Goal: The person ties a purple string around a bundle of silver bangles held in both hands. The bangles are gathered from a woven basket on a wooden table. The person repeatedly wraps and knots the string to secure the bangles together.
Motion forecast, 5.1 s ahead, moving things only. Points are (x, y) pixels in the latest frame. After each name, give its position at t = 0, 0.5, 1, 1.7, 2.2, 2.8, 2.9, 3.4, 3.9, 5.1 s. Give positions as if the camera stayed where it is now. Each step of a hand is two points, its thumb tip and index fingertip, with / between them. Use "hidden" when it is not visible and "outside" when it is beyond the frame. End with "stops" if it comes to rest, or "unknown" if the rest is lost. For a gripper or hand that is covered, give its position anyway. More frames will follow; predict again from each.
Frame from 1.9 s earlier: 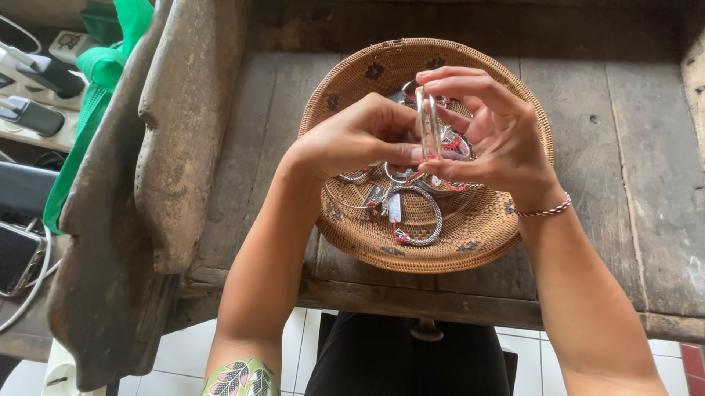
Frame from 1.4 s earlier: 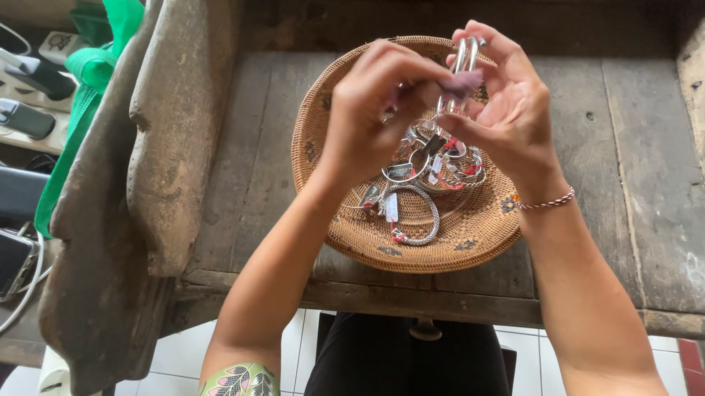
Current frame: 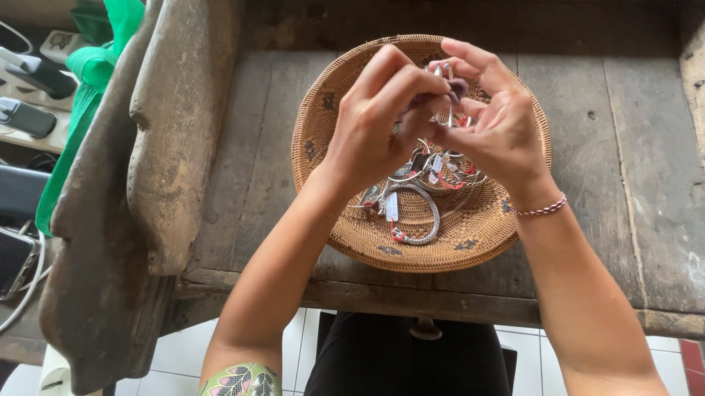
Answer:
small purple cloth: (455, 88) (459, 96) (444, 84) (470, 112) (468, 124) (454, 108) (446, 85) (442, 121) hidden hidden
double-band silver bangle: (443, 97) (443, 97) (428, 115) (466, 89) (475, 88) (475, 85) (471, 87) (450, 111) (450, 118) (445, 125)
left hand: (436, 94)/(437, 100) (450, 99)/(439, 98) (434, 77)/(422, 83) (458, 109)/(461, 108) (450, 117)/(452, 123) (446, 100)/(434, 110) (426, 79)/(426, 89) (422, 139)/(430, 110) (431, 123)/(437, 128) (425, 96)/(428, 106)
right hand: (418, 130)/(442, 48) (420, 136)/(439, 61) (418, 160)/(426, 65) (474, 65)/(462, 48) (502, 51)/(473, 51) (517, 52)/(483, 33) (507, 57)/(476, 36) (471, 77)/(448, 62) (458, 93)/(456, 55) (454, 95)/(437, 94)

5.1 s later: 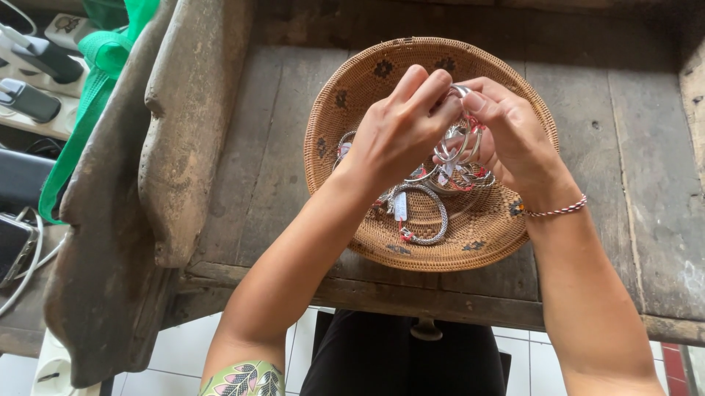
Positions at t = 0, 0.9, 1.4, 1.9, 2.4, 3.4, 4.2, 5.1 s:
small purple cloth: hidden (471, 114) (420, 51) (424, 55) (433, 61) (432, 62) (445, 79) (459, 93)
double-band silver bangle: (460, 125) (482, 94) (423, 166) (434, 204) stops
thin silver bangle with red thread: hidden hidden (451, 116) (451, 116) (451, 116) (460, 116) (476, 106) (464, 121)
left hand: (440, 96)/(442, 106) (460, 114)/(465, 111) (406, 57)/(407, 52) (411, 60)/(415, 54) (414, 60)/(424, 46) (424, 67)/(426, 51) (445, 97)/(447, 72) (449, 94)/(453, 88)
right hand: (468, 96)/(449, 96) (496, 78)/(480, 58) (433, 159)/(407, 126) (463, 97)/(452, 92) (495, 110)/(472, 101) (474, 139)/(475, 127) (491, 84)/(477, 52) (469, 99)/(445, 125)

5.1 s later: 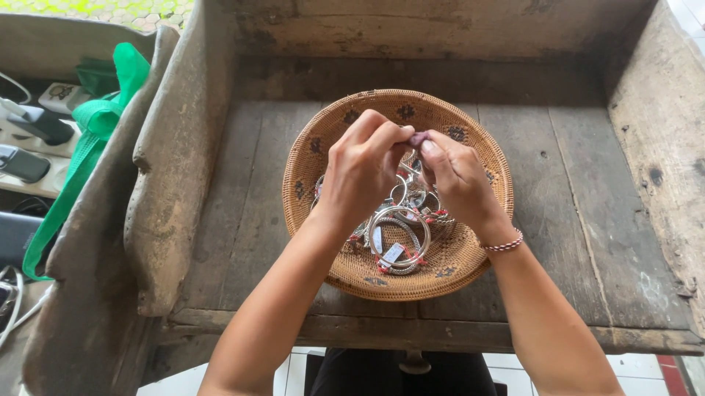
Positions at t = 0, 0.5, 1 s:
left hand: (408, 140)/(410, 135) (407, 141)/(400, 133) (404, 162)/(403, 155)
right hand: (427, 142)/(410, 165) (434, 143)/(428, 179) (449, 142)/(443, 180)

